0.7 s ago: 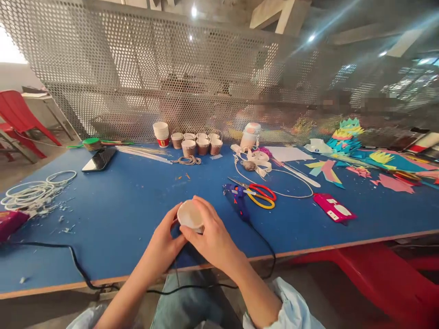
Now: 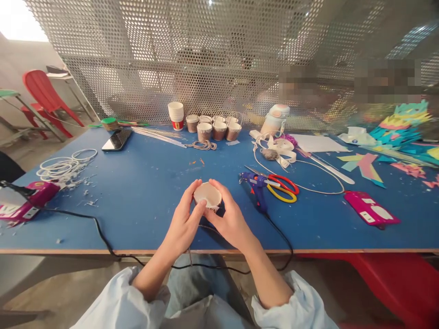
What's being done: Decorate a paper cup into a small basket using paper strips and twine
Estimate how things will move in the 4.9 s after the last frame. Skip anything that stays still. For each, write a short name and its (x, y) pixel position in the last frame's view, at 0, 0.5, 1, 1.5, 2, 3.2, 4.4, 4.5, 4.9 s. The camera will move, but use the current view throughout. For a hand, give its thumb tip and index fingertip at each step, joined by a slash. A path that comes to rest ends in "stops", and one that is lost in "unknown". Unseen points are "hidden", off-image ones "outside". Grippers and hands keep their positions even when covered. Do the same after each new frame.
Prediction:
twine-wrapped paper cup with white rim trim: (207, 196) (208, 197) (208, 205) stops
left hand: (203, 200)/(199, 181) (199, 195)/(194, 184) (200, 192)/(198, 185) (194, 198)/(197, 191) (195, 204)/(196, 186) (207, 222)/(192, 188) (195, 208)/(187, 225) (195, 207)/(187, 225) (197, 209)/(191, 222)
right hand: (203, 206)/(210, 179) (216, 188)/(207, 178) (210, 188)/(203, 190) (208, 200)/(201, 186) (213, 203)/(208, 181) (209, 223)/(215, 194) (210, 217)/(211, 225) stops

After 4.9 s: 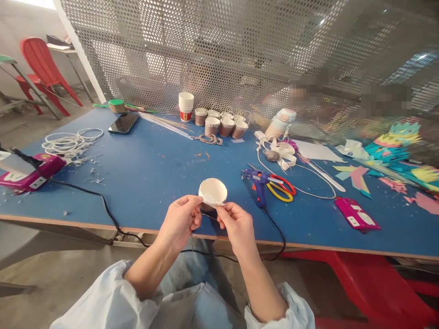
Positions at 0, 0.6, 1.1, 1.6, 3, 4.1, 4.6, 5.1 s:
short piece of twine: (206, 215) (206, 215) (206, 215) (206, 215) hidden (214, 276) (232, 181) (230, 182)
left hand: (205, 195)/(198, 207) (206, 197)/(202, 201) (206, 197)/(201, 201) (203, 204)/(213, 193) (204, 205)/(206, 207) (203, 207)/(207, 208) (198, 213)/(207, 203) (196, 213)/(205, 209)
right hand: (217, 206)/(216, 213) (216, 204)/(213, 198) (208, 202)/(209, 204) (236, 202)/(229, 190) (234, 228)/(228, 227) (226, 305)/(224, 312) (236, 194)/(231, 192) (229, 213)/(219, 206)

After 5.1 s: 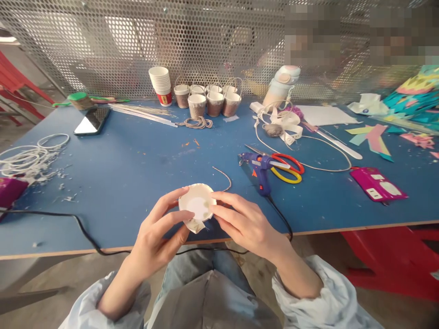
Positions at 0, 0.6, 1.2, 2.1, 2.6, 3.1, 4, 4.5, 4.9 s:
twine-wrapped paper cup with white rim trim: (198, 207) (196, 200) (205, 206) (209, 212) (210, 213) (208, 213) (214, 210) (214, 206) (212, 203)
blue hot glue gun: (259, 169) (259, 169) (259, 169) (259, 169) (259, 169) (259, 169) (259, 165) (272, 194) (240, 190)
left hand: (184, 222)/(194, 217) (186, 216)/(183, 197) (190, 201)/(199, 190) (202, 193)/(205, 193) (197, 202)/(205, 201) (206, 206)/(213, 202) (206, 205)/(214, 205) (206, 199)/(211, 198) (204, 196)/(212, 193)
right hand: (224, 215)/(210, 212) (193, 226)/(182, 222) (203, 177)/(201, 184) (219, 193)/(211, 201) (222, 200)/(211, 205) (223, 204)/(209, 204) (251, 171)/(252, 173) (252, 198)/(252, 195) (225, 198)/(227, 196)

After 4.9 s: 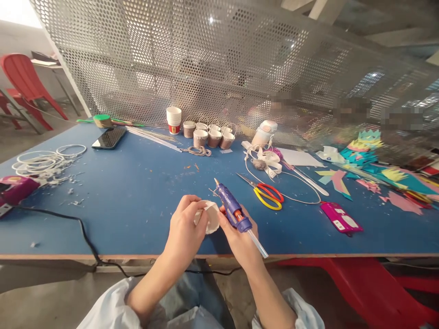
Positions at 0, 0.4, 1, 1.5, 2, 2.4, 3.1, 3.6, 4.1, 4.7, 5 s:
blue hot glue gun: (232, 207) (231, 203) (226, 201) (225, 200) (231, 201) (236, 233) (228, 229) (226, 232) stops
left hand: (202, 210)/(208, 208) (206, 206)/(211, 210) (208, 210)/(203, 209) (214, 208)/(209, 206) (212, 208)/(209, 208) (212, 208)/(209, 205) (212, 211)/(209, 205) (207, 216)/(210, 205) stops
right hand: (219, 213)/(221, 213) (220, 207)/(220, 211) (216, 207)/(219, 209) (216, 207)/(220, 208) (220, 208)/(222, 211) (230, 234)/(233, 241) (236, 232)/(231, 232) (239, 231)/(234, 239) (238, 234)/(235, 242) (237, 236)/(232, 240) (233, 238)/(229, 239)

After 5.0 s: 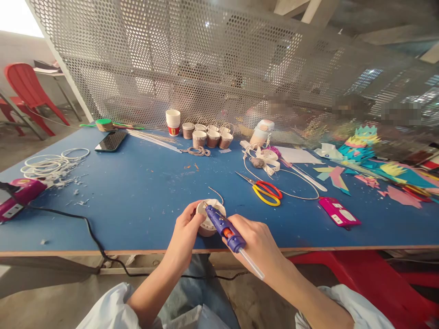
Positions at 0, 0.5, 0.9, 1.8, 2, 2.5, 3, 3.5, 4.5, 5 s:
blue hot glue gun: (224, 228) (225, 230) (225, 234) (226, 232) (227, 232) (230, 232) (246, 228) (235, 226) (231, 219) (229, 226)
left hand: (206, 212)/(211, 203) (206, 214)/(211, 203) (207, 214)/(212, 205) (206, 217)/(212, 205) (208, 215)/(213, 205) (205, 218)/(209, 205) (209, 207)/(209, 209) (208, 210)/(208, 209) (207, 221)/(210, 209) (209, 221)/(212, 210)
right hand: (232, 232)/(229, 233) (231, 234)/(228, 234) (230, 236)/(226, 237) (228, 235)/(228, 239) (228, 236)/(228, 239) (229, 238)/(236, 246) (235, 229)/(239, 239) (229, 229)/(239, 240) (226, 230)/(224, 238) (226, 232)/(232, 242)

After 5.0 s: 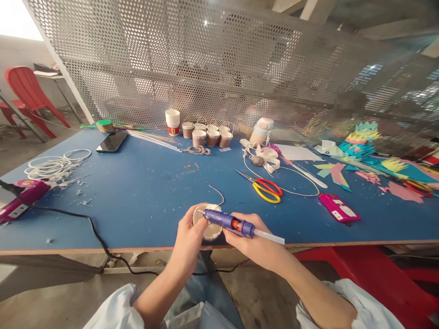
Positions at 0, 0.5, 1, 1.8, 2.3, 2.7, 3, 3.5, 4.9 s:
twine-wrapped paper cup with white rim trim: (208, 223) (208, 222) (210, 222) (213, 223) (211, 225) (213, 227) (216, 228) (227, 247) (221, 259)
blue hot glue gun: (229, 223) (230, 225) (232, 230) (248, 178) (240, 182) (244, 185) stops
left hand: (210, 218)/(212, 207) (208, 222)/(213, 207) (209, 222)/(214, 208) (210, 215)/(205, 206) (206, 229)/(198, 213) (202, 215)/(204, 214) (212, 206)/(211, 208) (230, 270)/(219, 220) (220, 274)/(221, 237)
right hand: (227, 229)/(233, 238) (230, 231)/(238, 239) (232, 235)/(241, 242) (239, 178)/(239, 183) (242, 188)/(245, 187) (233, 216)/(227, 207) (231, 222)/(227, 213) (244, 238)/(243, 231) (242, 243)/(236, 242)

